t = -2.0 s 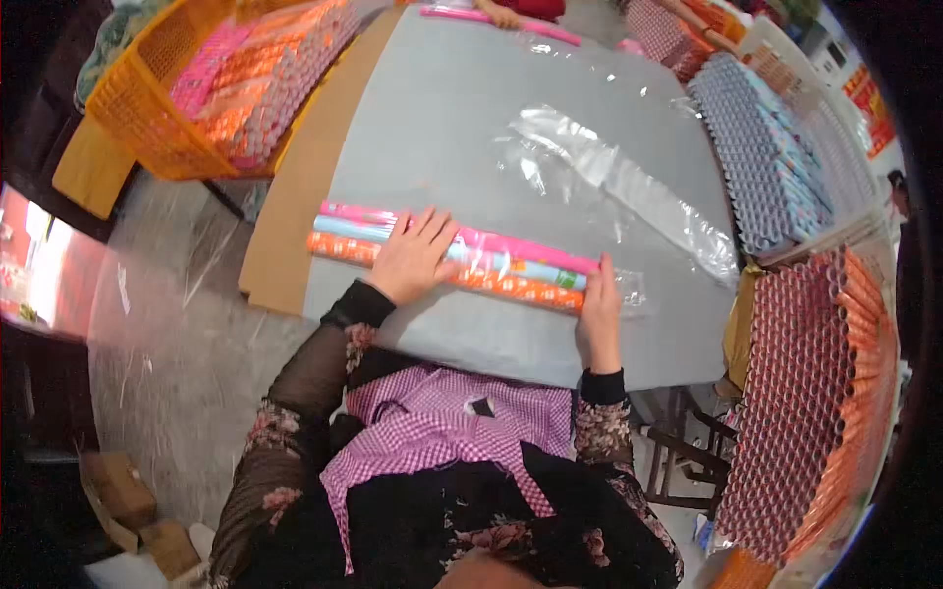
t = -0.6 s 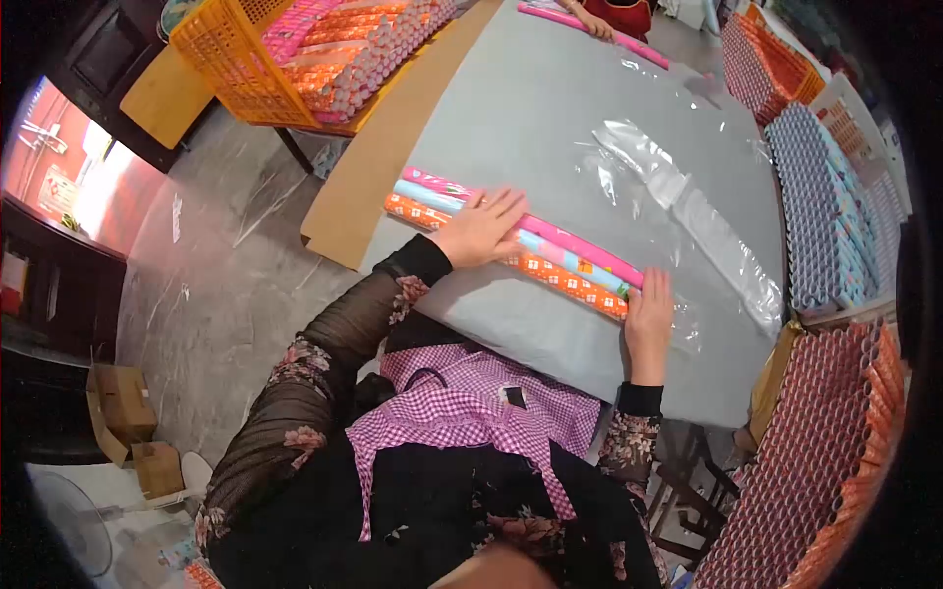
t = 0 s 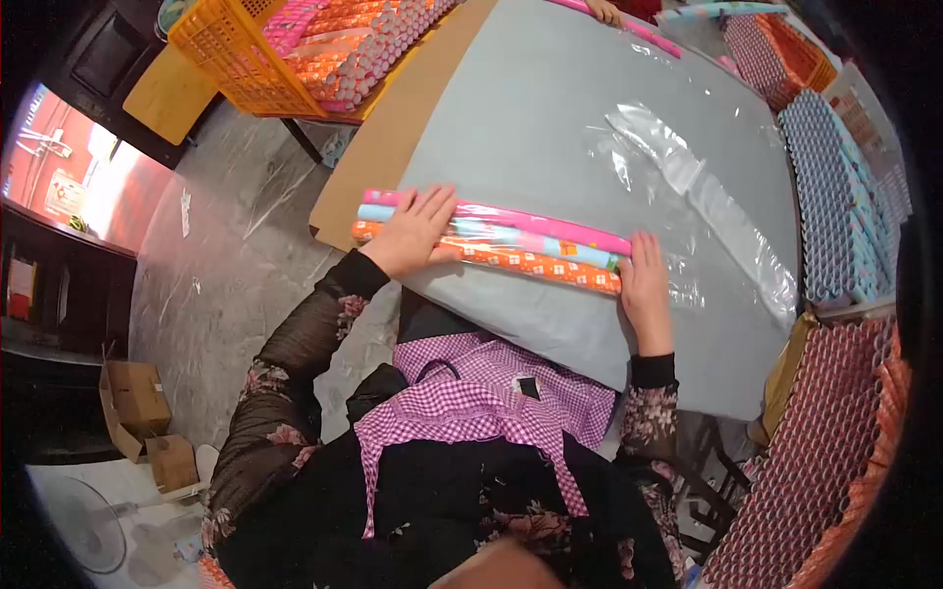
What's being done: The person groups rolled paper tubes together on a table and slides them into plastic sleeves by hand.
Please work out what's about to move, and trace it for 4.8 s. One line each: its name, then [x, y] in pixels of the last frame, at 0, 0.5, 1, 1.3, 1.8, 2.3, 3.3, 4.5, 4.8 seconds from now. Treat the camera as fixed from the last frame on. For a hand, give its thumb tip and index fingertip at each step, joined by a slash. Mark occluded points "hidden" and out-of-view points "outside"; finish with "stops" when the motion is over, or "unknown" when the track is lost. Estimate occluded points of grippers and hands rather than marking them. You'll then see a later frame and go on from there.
plastic-sleeved pack of three paper rolls: [494, 240] [494, 223] [462, 173] [464, 134] [491, 80] [476, 75] [474, 64] stops
left hand: [454, 256]/[457, 200] [412, 261]/[406, 218] [405, 220]/[379, 188] [427, 167]/[398, 147] [477, 114]/[441, 96] [473, 101]/[438, 86] [390, 69]/[386, 83] [381, 79]/[376, 79] [379, 75]/[375, 74]
right hand: [625, 261]/[640, 236] [596, 212]/[607, 180] [634, 260]/[645, 234] [627, 269]/[638, 245] [619, 273]/[631, 246] stops

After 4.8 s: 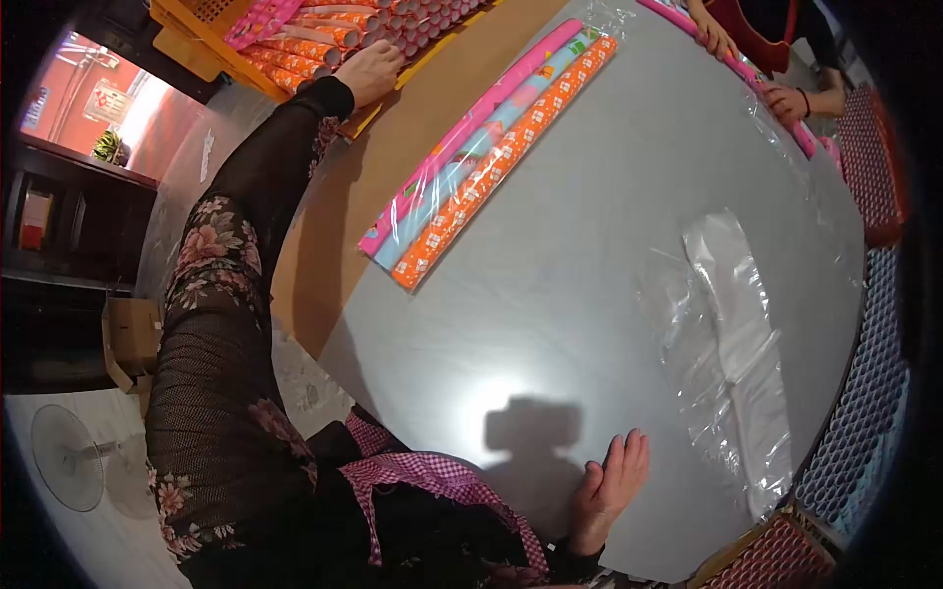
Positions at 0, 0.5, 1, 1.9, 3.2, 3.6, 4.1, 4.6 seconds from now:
pink patterned paper roll: hidden hidden [390, 70] [404, 109] [444, 370] [384, 462] [382, 447] [445, 388]
left hand: [385, 79]/[380, 75] [402, 84]/[393, 82] [457, 103]/[446, 102] [505, 171]/[491, 163] [475, 373]/[489, 390] [345, 448]/[380, 454] [368, 418]/[380, 425] [465, 391]/[469, 395]
right hand: [594, 461]/[619, 438] [596, 462]/[618, 439] [594, 464]/[617, 440] [591, 222]/[551, 216] [486, 517]/[512, 503] [446, 551]/[421, 524] [431, 550]/[424, 539] [471, 511]/[491, 497]

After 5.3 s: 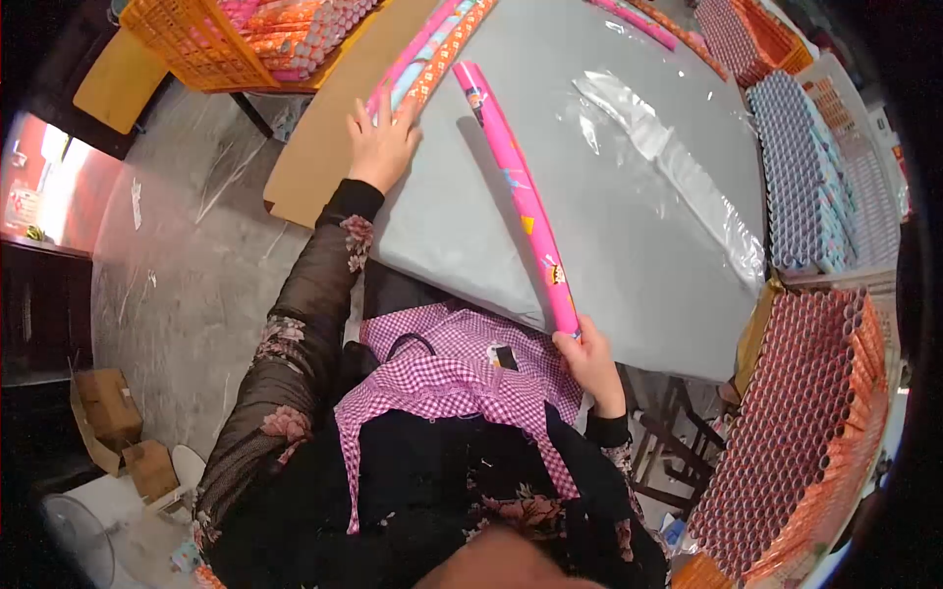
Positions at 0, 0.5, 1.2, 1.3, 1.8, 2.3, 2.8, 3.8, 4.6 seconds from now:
plastic-sleeved pack of three paper rolls: [424, 56] [421, 46] [432, 38] stops
pink patterned paper roll: [523, 194] [510, 205] [528, 261] [531, 261] [550, 232] [570, 218] [569, 218] [604, 215] [587, 212]
left hand: [416, 131]/[410, 97] [401, 103]/[402, 78] [485, 233]/[503, 213] [482, 230]/[497, 208] [490, 206]/[506, 185] [504, 190]/[514, 172] [505, 189]/[514, 171] [470, 174]/[474, 159] [469, 172]/[473, 158]
right hand: [556, 336]/[562, 324] [557, 342]/[560, 327] [590, 368]/[594, 346] [597, 366]/[599, 346] [632, 310]/[637, 294] [617, 261]/[624, 238] [566, 230]/[574, 211] [697, 264]/[700, 229] unknown

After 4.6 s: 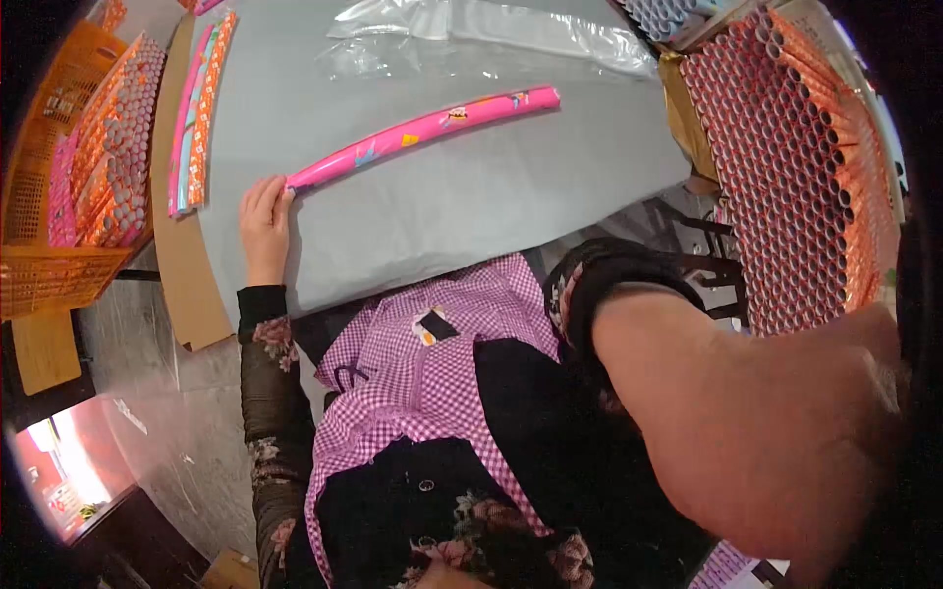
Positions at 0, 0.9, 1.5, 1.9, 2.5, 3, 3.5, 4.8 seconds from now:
pink patterned paper roll: [415, 131] [419, 129] [416, 132] [411, 135] [394, 139] [410, 139] [423, 139] [435, 168]
left hand: [287, 192]/[281, 178] [288, 193]/[280, 178] [286, 192]/[279, 180] [287, 193]/[280, 180] [287, 192]/[279, 182] [290, 202]/[283, 190] [285, 201]/[278, 188] [282, 207]/[275, 199]

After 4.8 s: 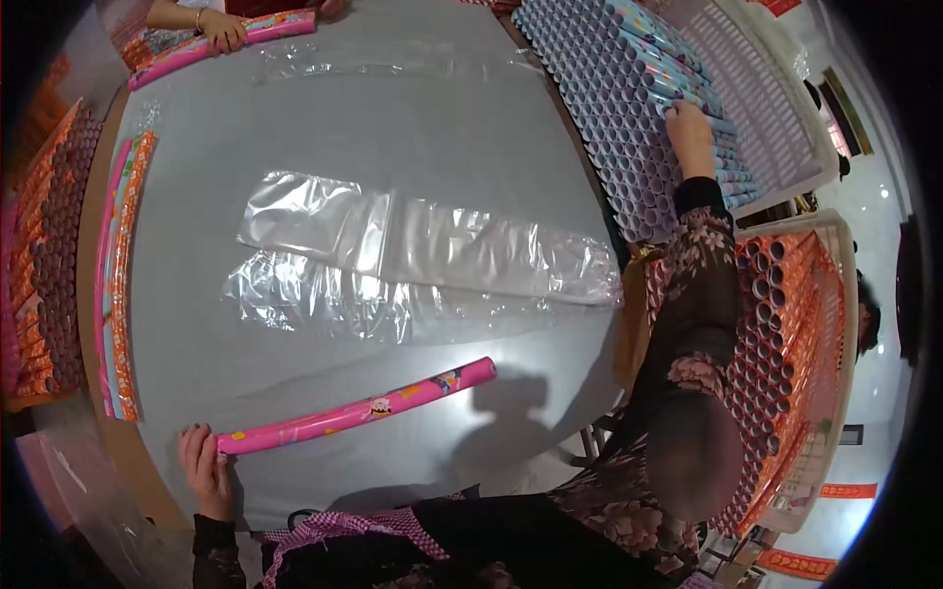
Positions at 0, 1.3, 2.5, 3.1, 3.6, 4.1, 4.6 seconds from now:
pink patterned paper roll: [361, 412] [357, 401] [310, 432] [318, 430] [311, 445] [316, 435] [312, 438]
light blue patterned paper roll: hidden [720, 187] [404, 522] [325, 474] [326, 474] [321, 464] [318, 453]
left hand: [220, 456]/[211, 438] [218, 453]/[211, 435] [216, 449]/[205, 437] [216, 441]/[214, 424] [237, 472]/[214, 433] [234, 462]/[215, 432] [230, 464]/[215, 434]
right hand: [669, 106]/[672, 101] [701, 189]/[693, 169] [349, 512]/[319, 514] [242, 484]/[228, 477] [251, 484]/[235, 475] [265, 475]/[242, 469] [305, 455]/[288, 446]

